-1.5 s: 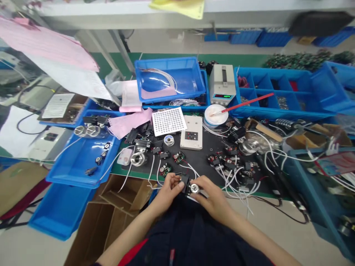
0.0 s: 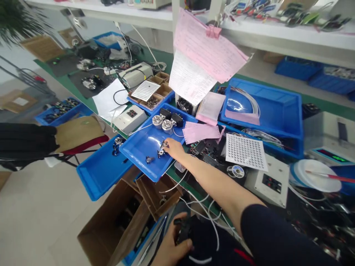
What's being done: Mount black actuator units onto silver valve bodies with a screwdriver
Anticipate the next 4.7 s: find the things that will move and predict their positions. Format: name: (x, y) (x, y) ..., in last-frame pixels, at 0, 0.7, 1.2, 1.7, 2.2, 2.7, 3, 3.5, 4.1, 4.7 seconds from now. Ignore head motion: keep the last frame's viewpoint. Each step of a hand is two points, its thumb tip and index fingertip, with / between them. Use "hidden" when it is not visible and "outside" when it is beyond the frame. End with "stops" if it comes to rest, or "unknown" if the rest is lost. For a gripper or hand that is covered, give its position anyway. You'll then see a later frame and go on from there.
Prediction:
black actuator with white cable: (184, 228) (210, 199) (251, 184) hidden hidden hidden hidden hidden hidden hidden
small silver valve body: (165, 145) (185, 144) hidden hidden hidden hidden hidden hidden hidden hidden
black actuator with green board: (244, 195) (244, 195) (244, 195) (240, 187) stops
black actuator with green board: (223, 200) (223, 200) (223, 200) (223, 183) stops
black actuator with white cable: (293, 226) (293, 226) (293, 226) (293, 226) (301, 229) (276, 231) (273, 227) (271, 230) (268, 223) (287, 240)
left hand: (191, 242)/(186, 216) (217, 207)/(216, 197) (255, 192)/(253, 179) (222, 198)/(239, 203) (296, 231)/(302, 234) (275, 243)/(278, 219) (273, 239)/(273, 215) (270, 243)/(273, 218) (269, 235)/(266, 210) (298, 257)/(277, 222)
right hand: (163, 147)/(164, 144) (280, 200)/(273, 195) (256, 221)/(262, 210) (241, 197)/(244, 186) outside (283, 246)/(279, 239) (288, 249)/(281, 241) (304, 224)/(303, 225) (290, 218)/(295, 221) (301, 222)/(306, 227)

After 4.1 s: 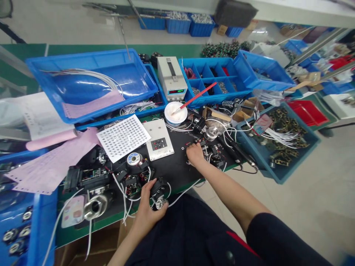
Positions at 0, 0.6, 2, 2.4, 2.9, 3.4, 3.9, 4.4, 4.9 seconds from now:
black actuator with white cable: (159, 192) (173, 189) (187, 218) (193, 214) (184, 208) (173, 171) stops
black actuator with white cable: hidden hidden (198, 155) (198, 155) (198, 155) (198, 155) (198, 155) (197, 155) (207, 183)
small hand pliers: hidden (191, 147) (203, 204) (207, 209) (227, 191) (187, 144) (215, 150) (224, 161) (222, 183)
left hand: (163, 200)/(156, 181) (179, 195)/(168, 179) (191, 240)/(187, 198) (197, 240)/(194, 198) (184, 229)/(181, 196) (178, 177)/(173, 162) (199, 175)/(194, 159) (202, 159)/(193, 149) (214, 192)/(196, 170)
right hand: (186, 154)/(189, 152) (189, 151)/(193, 151) (213, 204)/(197, 200) (217, 207)/(203, 202) (245, 192)/(230, 186) (191, 146)/(187, 143) (214, 153)/(209, 147) (224, 165)/(218, 158) (232, 183)/(218, 179)

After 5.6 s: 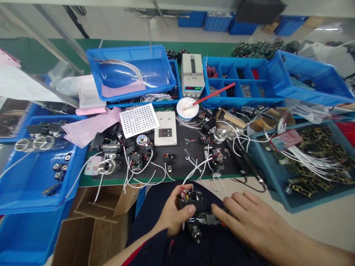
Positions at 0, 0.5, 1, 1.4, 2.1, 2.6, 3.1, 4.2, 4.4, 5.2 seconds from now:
black actuator with white cable: (191, 202) (184, 172) (181, 155) stops
black actuator with white cable: hidden hidden hidden hidden (199, 148) (201, 174) (187, 199) (195, 147) (198, 152) (198, 152)
black actuator with white cable: hidden hidden hidden hidden hidden hidden (217, 158) (217, 158) (214, 154) (212, 174)
small hand pliers: (212, 219) (205, 149) (190, 141) (203, 143) (228, 157) (219, 178) (287, 164) (242, 158) (239, 164) (233, 180)
small silver valve body: hidden hidden hidden hidden hidden (208, 192) (192, 222) hidden hidden hidden
left hand: (186, 206)/(185, 189) (187, 164)/(183, 162) (183, 156)/(176, 149) (199, 166)/(194, 156) (201, 146)/(198, 144) (203, 169)/(198, 167) (191, 188)/(184, 183) (201, 152)/(198, 142) (217, 160)/(217, 147) (215, 168)/(210, 167)
right hand: (242, 212)/(221, 206) (207, 154)/(202, 146) (195, 143)/(193, 142) (204, 147)/(202, 140) (230, 163)/(224, 154) (230, 179)/(219, 172) (286, 175)/(277, 162) (240, 161)/(237, 154) (240, 168)/(235, 162) (239, 182)/(228, 173)

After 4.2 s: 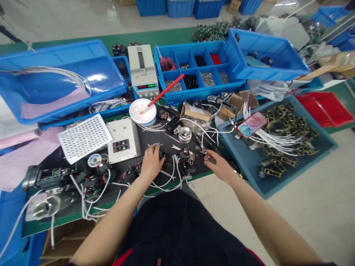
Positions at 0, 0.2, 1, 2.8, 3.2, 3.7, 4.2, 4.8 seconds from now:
black actuator with white cable: (186, 157) (183, 156) (162, 193) (151, 222) (159, 174) (156, 172) stops
black actuator with white cable: hidden hidden hidden (186, 168) (186, 168) (186, 168) (188, 167) (166, 179)
small hand pliers: (207, 156) (207, 162) (181, 199) hidden (163, 147) (202, 155) (212, 167) (188, 217)
small silver valve body: hidden hidden (163, 220) (155, 265) hidden hidden hidden hidden
left hand: (166, 158)/(162, 148) (185, 162)/(184, 147) (157, 190)/(160, 184) (144, 223)/(144, 212) (164, 179)/(158, 170) (166, 181)/(167, 168) (191, 171)/(189, 161) (159, 178)/(178, 166)
right hand: (206, 161)/(203, 152) (207, 168)/(204, 160) (188, 199)/(176, 190) unknown

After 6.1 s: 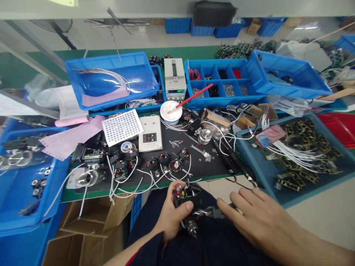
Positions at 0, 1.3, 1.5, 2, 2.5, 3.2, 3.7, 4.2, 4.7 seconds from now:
black actuator with white cable: (187, 197) (195, 173) (194, 170) (200, 199) (204, 154) (188, 143) stops
small silver valve body: (191, 228) (196, 183) (202, 180) (216, 217) (233, 175) (214, 170) (217, 168) (218, 160) (218, 160)
left hand: (186, 200)/(178, 184) (194, 167)/(194, 168) (195, 167)/(195, 167) (205, 202)/(199, 187) (207, 162)/(205, 151) (202, 167)/(202, 166) (185, 157)/(184, 145) (187, 152)/(180, 143) (193, 157)/(189, 153)
right hand: (245, 205)/(227, 198) (204, 172)/(203, 168) (198, 182)/(199, 178) (216, 214)/(212, 214) (227, 175)/(231, 172) (213, 170)/(214, 167) (213, 167)/(215, 164) (202, 167)/(204, 156) (190, 169)/(191, 163)

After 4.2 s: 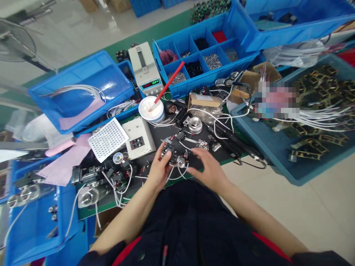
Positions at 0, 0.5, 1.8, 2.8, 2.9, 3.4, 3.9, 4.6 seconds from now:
black actuator with white cable: (158, 161) (158, 161) (158, 161) (158, 161) (158, 161) (157, 160) (160, 163) (166, 197)
black actuator with white cable: (170, 154) (174, 156) (167, 141) stops
black actuator with white cable: hidden hidden (173, 158) (172, 167) (175, 159) (182, 152) stops
small silver valve body: (181, 162) (186, 161) (191, 147) (191, 147) (191, 147) hidden hidden hidden
small silver valve body: hidden hidden (178, 165) (207, 183) (195, 165) (194, 160) (192, 163) (192, 163)
left hand: (171, 152)/(165, 143) (180, 156)/(178, 151) (171, 155)/(173, 157) (174, 161)/(173, 161) (179, 156)/(177, 154) (165, 165)/(164, 153) (164, 168)/(159, 156) (168, 207)/(169, 187)
right hand: (193, 164)/(193, 151) (182, 168)/(182, 160) (184, 162)/(186, 154) (202, 186)/(205, 187) (197, 172)/(199, 172) (194, 163)/(196, 160) (190, 171)/(192, 161) (174, 211)/(173, 201)

